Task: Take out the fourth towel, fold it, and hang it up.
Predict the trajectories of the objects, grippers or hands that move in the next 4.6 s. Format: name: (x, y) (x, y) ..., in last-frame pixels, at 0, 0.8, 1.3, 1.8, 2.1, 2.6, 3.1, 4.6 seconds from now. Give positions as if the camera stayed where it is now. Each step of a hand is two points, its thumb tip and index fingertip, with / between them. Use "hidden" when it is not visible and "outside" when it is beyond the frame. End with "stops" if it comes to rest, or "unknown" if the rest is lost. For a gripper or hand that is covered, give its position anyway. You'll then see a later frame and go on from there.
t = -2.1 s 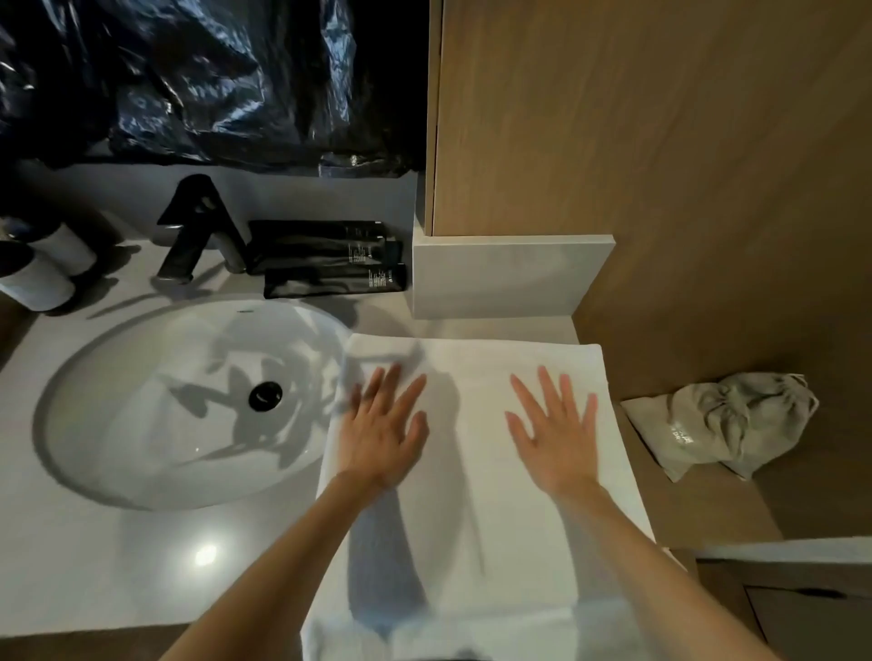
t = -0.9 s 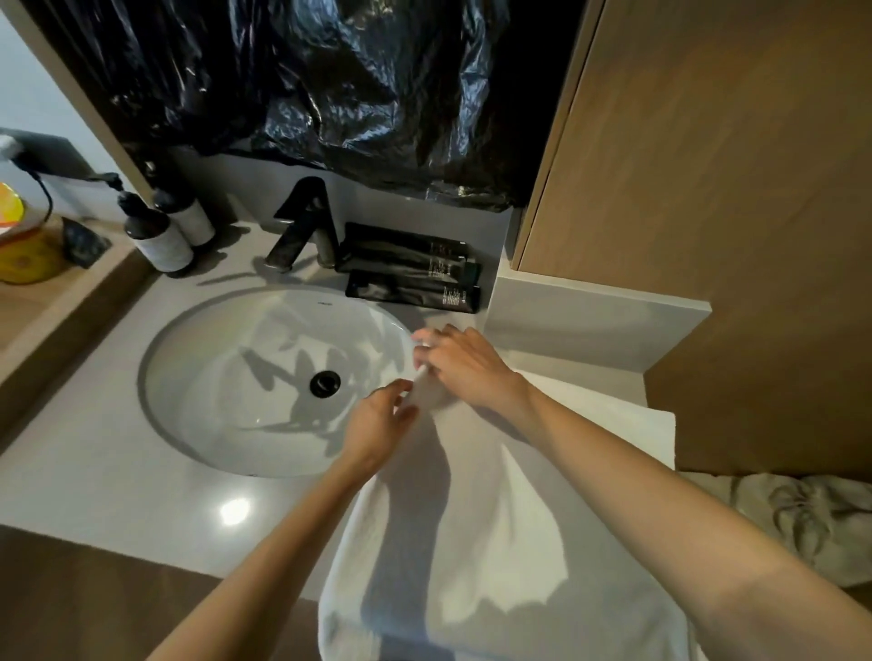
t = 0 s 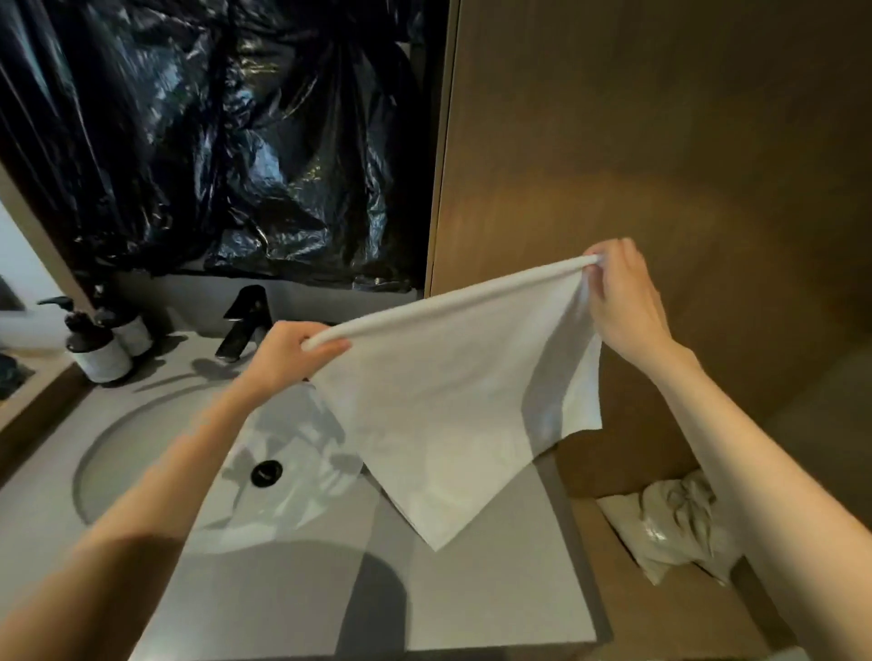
white terry hand towel: (456, 388) (461, 316) (453, 448) (439, 558) (440, 551) (441, 550) (452, 529) (457, 507)
left hand: (349, 343)/(320, 366) (323, 194)/(321, 197) (303, 395)/(308, 399) (304, 530)/(307, 542) (326, 516)/(323, 514) (346, 456)/(331, 466) (353, 436)/(348, 445) (389, 493)/(376, 473)
right hand: (590, 265)/(585, 258) (636, 221)/(630, 223) (630, 439)/(633, 443) (578, 555)/(580, 571) (559, 538)/(550, 541) (537, 482)/(559, 482) (557, 453)/(564, 439) (519, 516)/(529, 500)

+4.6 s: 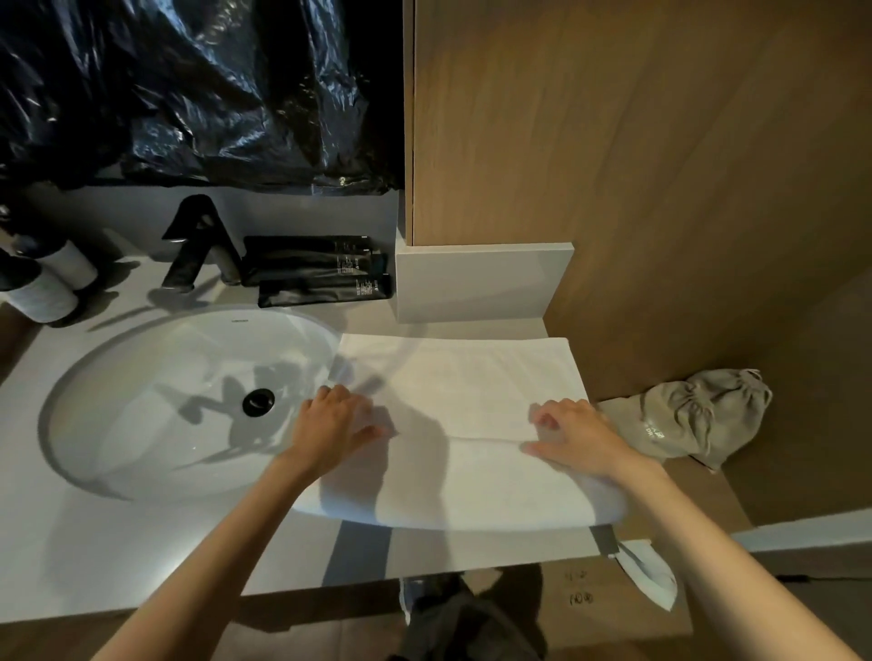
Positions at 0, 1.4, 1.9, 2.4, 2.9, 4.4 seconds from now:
white terry hand towel: (456, 436) (453, 483) (456, 437) (455, 438) (449, 436) (455, 447)
left hand: (382, 426)/(368, 405) (301, 418)/(301, 413) (342, 359)/(338, 360) (341, 368)/(329, 375) (324, 411)/(310, 433) (381, 429)/(370, 388)
right hand: (523, 442)/(534, 424) (616, 437)/(622, 432) (574, 378)/(589, 398) (576, 392)/(589, 386) (584, 439)/(596, 425) (549, 449)/(559, 411)

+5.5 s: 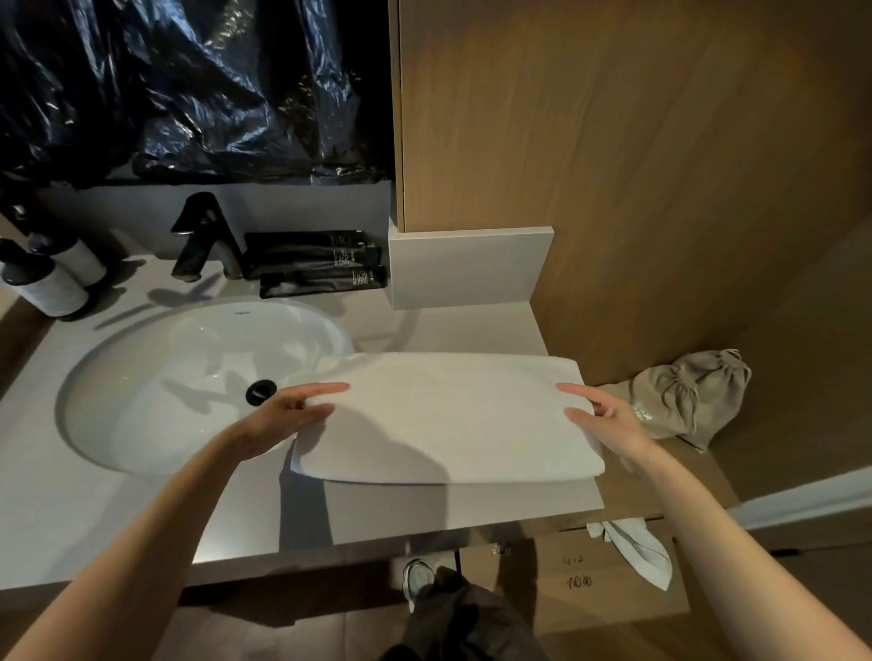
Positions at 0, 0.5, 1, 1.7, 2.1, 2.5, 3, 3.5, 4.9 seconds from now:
white terry hand towel: (447, 417) (432, 434) (431, 413) (435, 412) (436, 412) (435, 411) (433, 411) (438, 412) (443, 409)
left hand: (332, 409)/(348, 391) (310, 427)/(319, 397) (294, 389)/(289, 384) (313, 384)/(300, 388) (315, 393)/(296, 416) (313, 401)/(298, 421) (301, 412)/(290, 393) (428, 413)/(413, 367) (425, 399)/(425, 375)
right hand: (567, 412)/(558, 388) (559, 427)/(555, 398) (573, 398)/(577, 390) (556, 380)/(574, 379) (554, 376)/(572, 398) (556, 377)/(574, 388) (559, 390)/(568, 371) (432, 396)/(435, 369) (478, 426)/(469, 409)

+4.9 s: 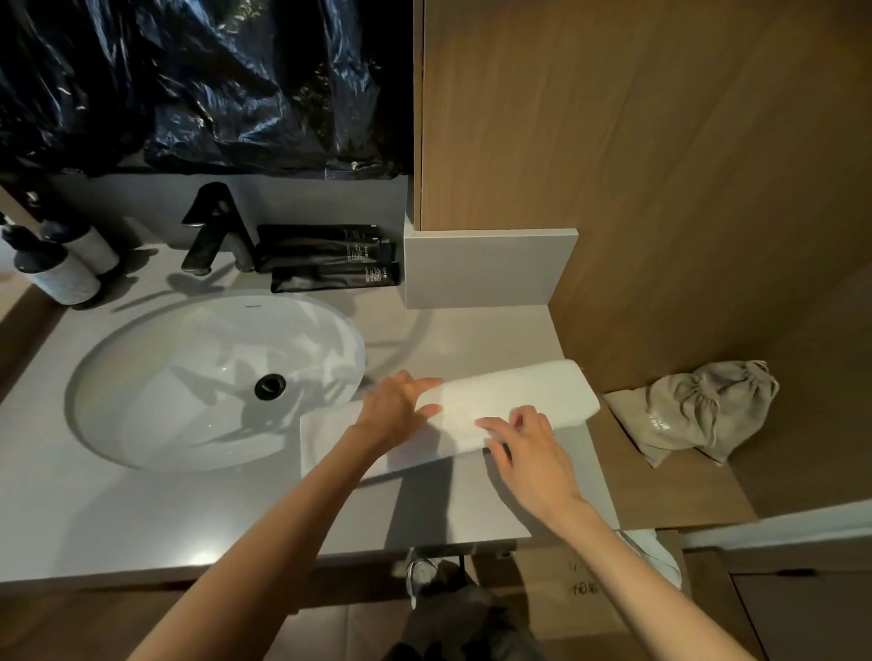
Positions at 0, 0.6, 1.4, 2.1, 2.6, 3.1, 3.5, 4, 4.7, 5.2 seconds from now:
white terry hand towel: (454, 416) (482, 438) (507, 419) hidden hidden hidden hidden hidden hidden hidden
left hand: (436, 405)/(436, 379) (468, 383)/(459, 382) (497, 363)/(474, 306) unknown
right hand: (490, 436)/(480, 418) (486, 389)/(504, 362) (534, 367)/(564, 315) unknown

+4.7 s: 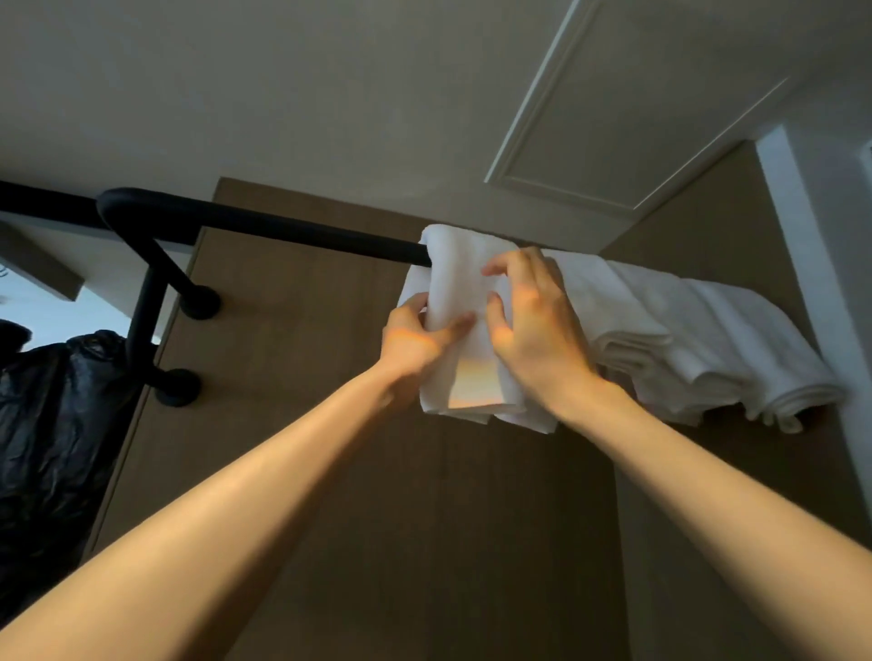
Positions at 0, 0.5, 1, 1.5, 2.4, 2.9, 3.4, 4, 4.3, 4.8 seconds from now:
white terry hand towel: (466, 313) (479, 300) (462, 275) (461, 290) (475, 299) (479, 301) (498, 306) (514, 315) stops
left hand: (476, 311)/(454, 305) (463, 288)/(473, 304) (438, 310)/(399, 300) (460, 355)/(411, 339) (455, 281)/(470, 305) (475, 289)/(456, 288) (488, 312)/(476, 304) (506, 295)/(489, 305) (502, 305)/(484, 313) (499, 289)/(451, 266)
right hand: (494, 291)/(488, 267) (470, 413)/(483, 350) (552, 289)/(535, 237) (503, 337)/(487, 286) (474, 376)/(477, 325) (489, 372)/(483, 346) (520, 363)/(508, 342) (571, 353)/(577, 286) (554, 373)/(571, 311) (578, 354)/(577, 292)

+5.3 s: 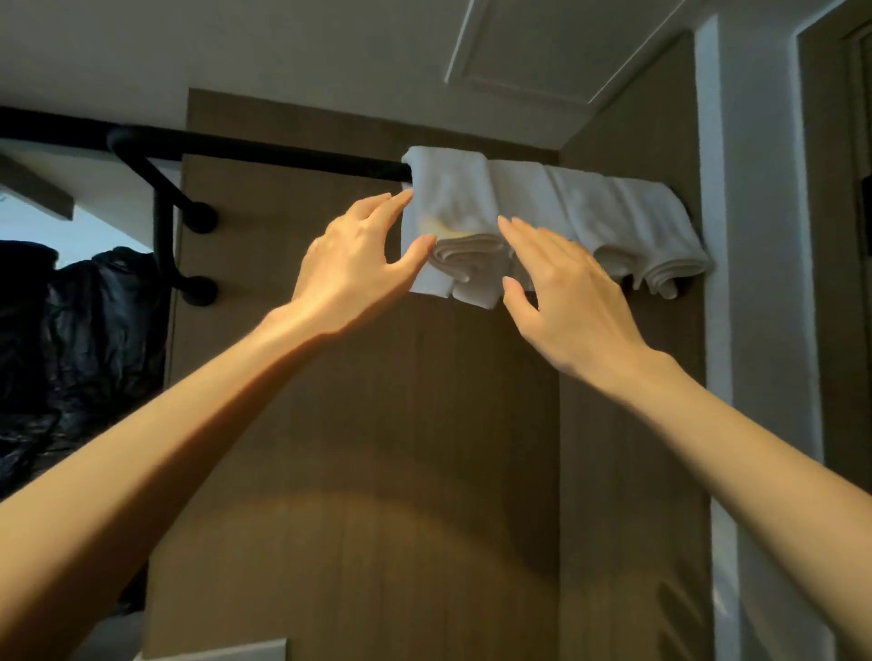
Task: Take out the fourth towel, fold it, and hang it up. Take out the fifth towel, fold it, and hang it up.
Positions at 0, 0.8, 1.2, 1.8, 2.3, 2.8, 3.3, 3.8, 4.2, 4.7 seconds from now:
left hand: (433, 229)/(406, 176) outside outside outside outside outside outside outside outside (378, 660)/(392, 642)
right hand: (507, 280)/(506, 216) outside outside outside outside outside outside outside outside (605, 625)/(592, 614)

